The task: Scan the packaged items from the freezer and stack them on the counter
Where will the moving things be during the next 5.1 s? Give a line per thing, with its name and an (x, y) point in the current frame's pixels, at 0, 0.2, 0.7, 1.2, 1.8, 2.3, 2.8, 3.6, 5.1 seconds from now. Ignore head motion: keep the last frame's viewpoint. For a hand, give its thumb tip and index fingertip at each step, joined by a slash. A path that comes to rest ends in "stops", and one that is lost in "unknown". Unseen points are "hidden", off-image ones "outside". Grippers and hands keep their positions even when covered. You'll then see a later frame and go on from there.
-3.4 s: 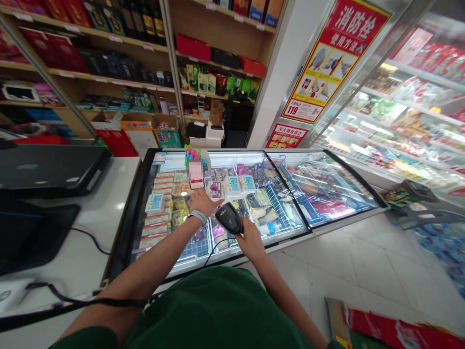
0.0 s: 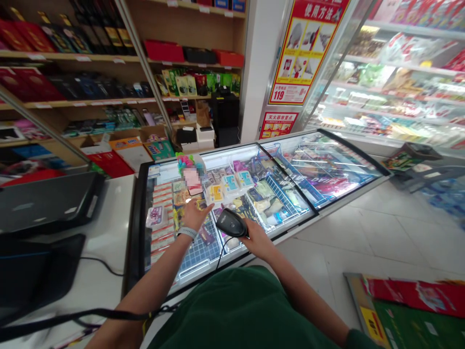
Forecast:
black handheld barcode scanner: (232, 224) (234, 223) (234, 223) (235, 222) (229, 221) (229, 222) (229, 223) (241, 221) (229, 224)
small clear box with yellow label: (215, 193) (215, 193) (215, 193) (210, 193) (195, 205) (179, 206) (152, 216) stops
small clear box with blue label: hidden hidden hidden hidden (214, 193) (214, 193) (214, 193) (214, 193) (195, 211)
left hand: (212, 204)/(197, 201) (223, 203)/(204, 196) (220, 201)/(207, 195) (214, 202)/(202, 194) (194, 216)/(184, 204) (181, 217)/(165, 210) (159, 221)/(144, 222) (224, 203)/(205, 196) (196, 223)/(187, 211)

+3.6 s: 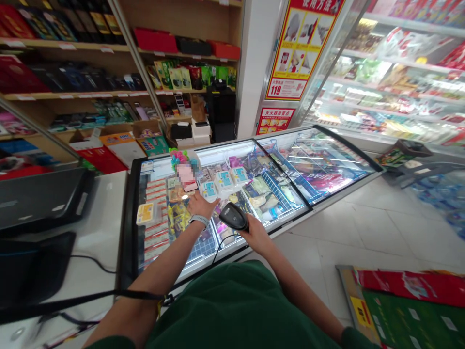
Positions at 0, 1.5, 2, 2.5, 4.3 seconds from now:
black handheld barcode scanner: (234, 217) (223, 220) (223, 221) (224, 220) (235, 218)
small clear box with blue label: (209, 190) (187, 208) (145, 210) (141, 213) (144, 214)
small clear box with blue label: (225, 179) (225, 179) (225, 179) (225, 179) (196, 195)
left hand: (218, 200)/(198, 193) (189, 219)/(179, 207) (156, 219)/(138, 215) (153, 218)/(130, 218) (189, 203)/(187, 206)
right hand: (240, 229)/(240, 223) (231, 231)/(228, 224) (230, 231)/(229, 224) (231, 231)/(230, 223) (241, 229)/(240, 223)

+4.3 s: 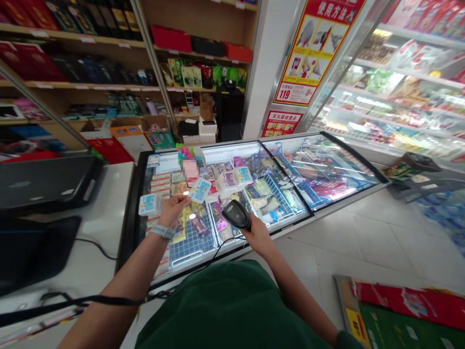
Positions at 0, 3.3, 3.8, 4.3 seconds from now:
small clear box with blue label: (201, 190) (146, 202) stops
left hand: (193, 197)/(191, 200) (208, 193)/(209, 197) (201, 194)/(203, 197) (198, 195)/(199, 199)

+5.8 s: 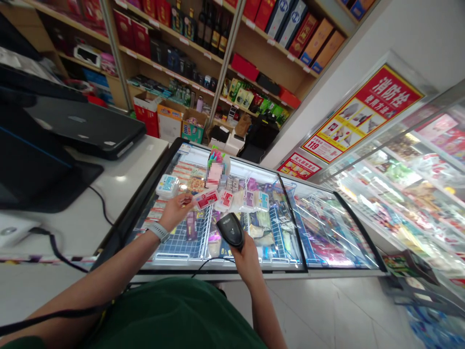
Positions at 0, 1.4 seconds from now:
black handheld barcode scanner: (230, 231) (234, 240)
small clear box with red label: (206, 199) (167, 184)
left hand: (199, 201)/(195, 199) (167, 192)/(159, 196)
right hand: (235, 243)/(234, 233) (237, 255)/(236, 245)

